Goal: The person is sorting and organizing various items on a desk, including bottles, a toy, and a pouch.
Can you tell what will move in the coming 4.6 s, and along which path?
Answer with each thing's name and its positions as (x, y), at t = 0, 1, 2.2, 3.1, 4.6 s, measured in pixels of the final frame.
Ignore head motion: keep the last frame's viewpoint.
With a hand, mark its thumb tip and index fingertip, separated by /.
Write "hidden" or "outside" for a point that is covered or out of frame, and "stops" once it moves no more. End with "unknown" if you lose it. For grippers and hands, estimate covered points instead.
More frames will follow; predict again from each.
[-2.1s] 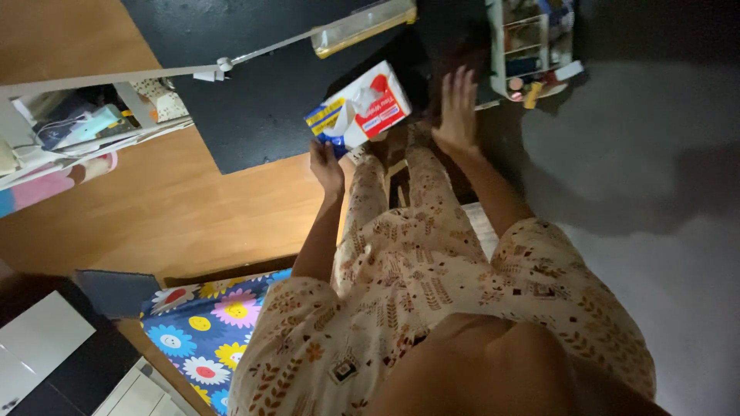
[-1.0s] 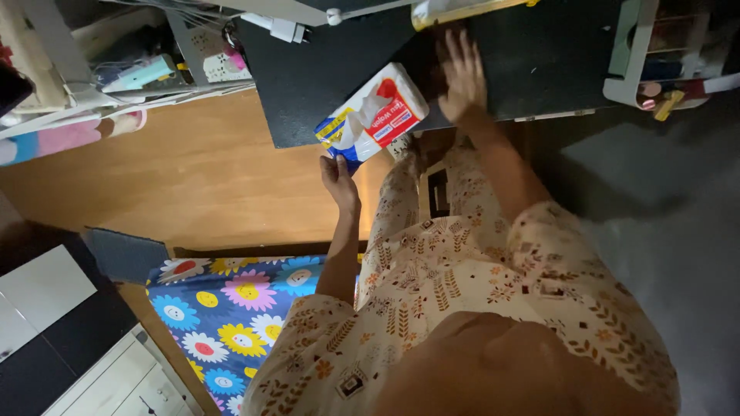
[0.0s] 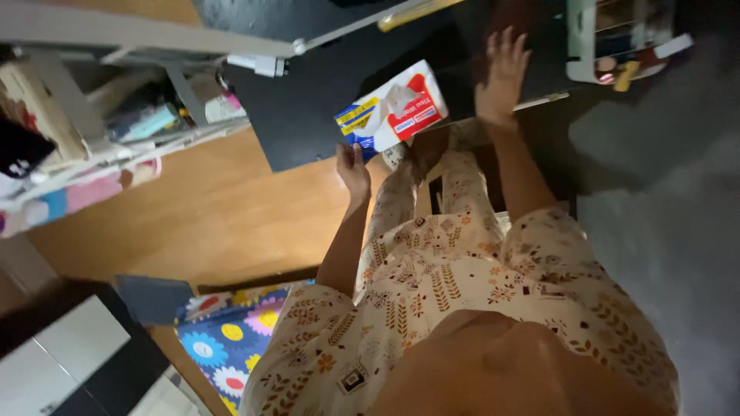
red, white and blue tissue pack: (392, 111) outside stops
yellow zipper pouch: (419, 12) (419, 12) (375, 102) (341, 121) (311, 163)
dark maroon wiping cloth: (504, 46) (415, 83) (469, 39) (376, 60) (398, 25)
left hand: (356, 144)/(354, 153) (363, 116)/(363, 115) (380, 136)/(362, 136) (361, 149)/(355, 149) (333, 186)/(328, 189)
right hand: (479, 78)/(487, 51) (421, 52)/(417, 62) (437, 71)/(454, 20) (404, 80)/(372, 61) (386, 60)/(374, 29)

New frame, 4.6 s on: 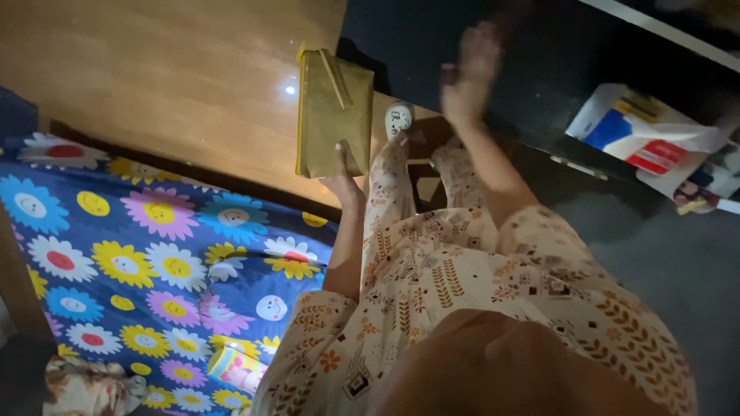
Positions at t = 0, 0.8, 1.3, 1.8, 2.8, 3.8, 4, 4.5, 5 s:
red, white and blue tissue pack: (642, 133) (642, 133) (642, 133) (642, 133) (587, 102) (614, 168) stops
yellow zipper pouch: (335, 113) (315, 96) (413, 81) (512, 51) hidden (520, 56) (520, 56) hidden hidden
dark maroon wiping cloth: (491, 40) (389, 40) (477, 91) (491, 153) (506, 135) (406, 62) (367, 64) (381, 68) (439, 75)
left hand: (339, 146)/(326, 142) (319, 133)/(305, 126) (386, 115)/(379, 93) (456, 58)/(417, 37) (481, 46)/(467, 10) (353, 114)/(327, 98) (339, 109)/(318, 90) (366, 96)/(348, 64) (413, 64)/(397, 26)
right hand: (456, 60)/(472, 28) (399, 64)/(375, 27) (455, 117)/(467, 90) (486, 160)/(496, 143) (542, 116)/(564, 126) (375, 76)/(389, 44) (366, 84)/(361, 62) (371, 89)/(375, 59) (440, 105)/(440, 84)

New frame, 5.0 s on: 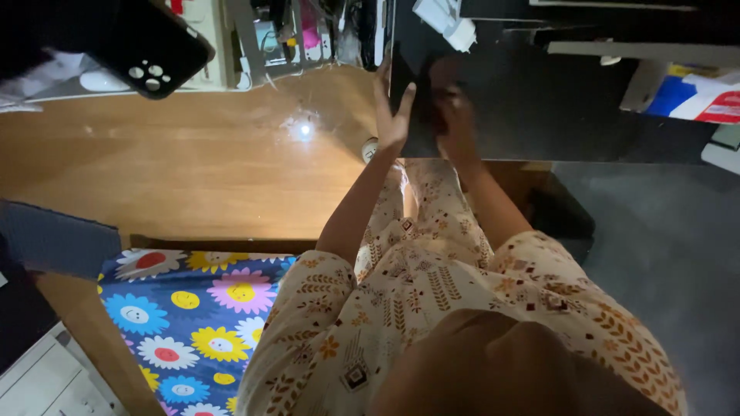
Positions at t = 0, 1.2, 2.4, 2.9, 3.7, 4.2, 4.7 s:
dark maroon wiping cloth: (439, 87) (396, 90) (462, 86) (448, 39) (488, 70) (479, 109) (393, 118)
white chargers with cables: (446, 22) (446, 22) (421, 43) (415, 56) (439, 39) (452, 30) (452, 30)
left hand: (412, 84)/(387, 56) (376, 112)/(359, 98) (424, 60)/(392, 44) (405, 91)/(382, 56) (432, 68)/(402, 35) (422, 70)/(409, 42) (367, 139)/(359, 128)
right hand: (449, 114)/(443, 95) (408, 106)/(397, 95) (477, 87)/(479, 52) (454, 45)/(443, 3) (492, 91)/(493, 51) (499, 120)/(495, 97) (400, 120)/(401, 106)

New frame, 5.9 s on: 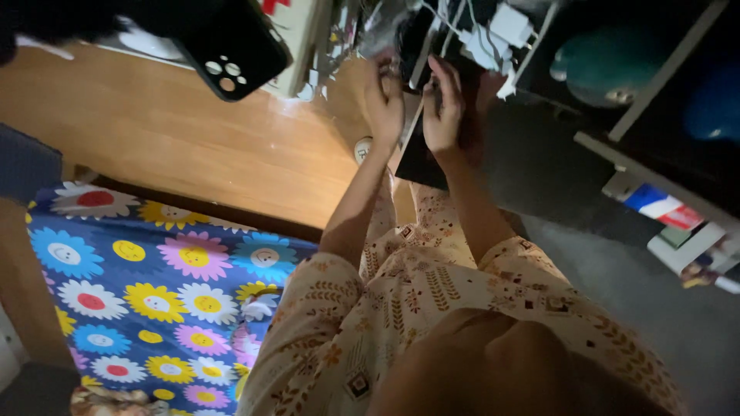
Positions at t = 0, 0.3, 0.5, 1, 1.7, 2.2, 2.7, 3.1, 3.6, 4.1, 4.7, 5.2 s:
dark maroon wiping cloth: (480, 110) (480, 110) (480, 110) (480, 110) (480, 110) (480, 110) (435, 118) (447, 135) (442, 131) (344, 121) (338, 102) (427, 116)
white chargers with cables: (497, 40) (497, 40) (497, 40) (497, 40) (497, 40) (497, 40) (452, 42) (442, 33) (431, 36) stops
left hand: (392, 73)/(392, 52) (362, 70)/(358, 56) (342, 59)/(336, 40) (318, 59)/(311, 39) (324, 65)/(319, 46) (363, 88)/(366, 71) (438, 75)/(439, 55) (452, 62)/(447, 48) (416, 64)/(417, 52) (331, 115)/(331, 111) (321, 121)/(311, 110) (322, 123)/(315, 108)
right hand: (429, 81)/(430, 57) (385, 48)/(390, 11) (378, 40)/(378, 20) (358, 23)/(358, 4) (361, 24)/outside (387, 60)/(386, 58) (445, 109)/(463, 108) (449, 155)/(461, 132) (427, 142)/(444, 123) (357, 120)/(347, 107) (342, 109)/(329, 89) (415, 142)/(415, 118)

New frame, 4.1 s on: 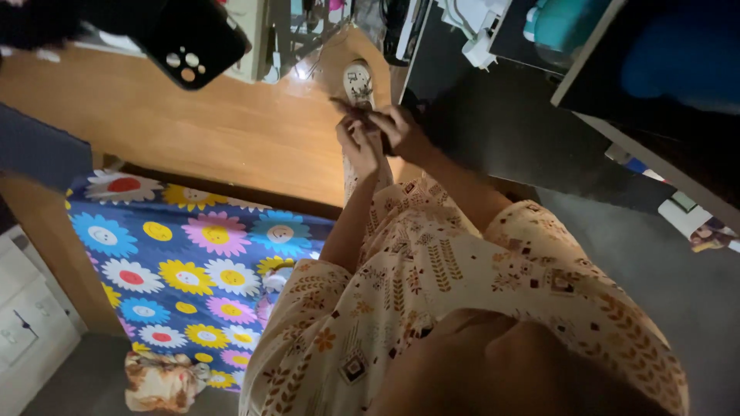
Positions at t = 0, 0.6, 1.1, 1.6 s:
dark maroon wiping cloth: (372, 124) (364, 105) (453, 111) (375, 109)
left hand: (360, 121)/(360, 116) (351, 130)/(339, 118) (353, 131)/(343, 115) (343, 144)/(330, 124)
right hand: (387, 123)/(376, 110) (372, 114)/(358, 95) (449, 139)/(449, 113) (376, 130)/(363, 108)

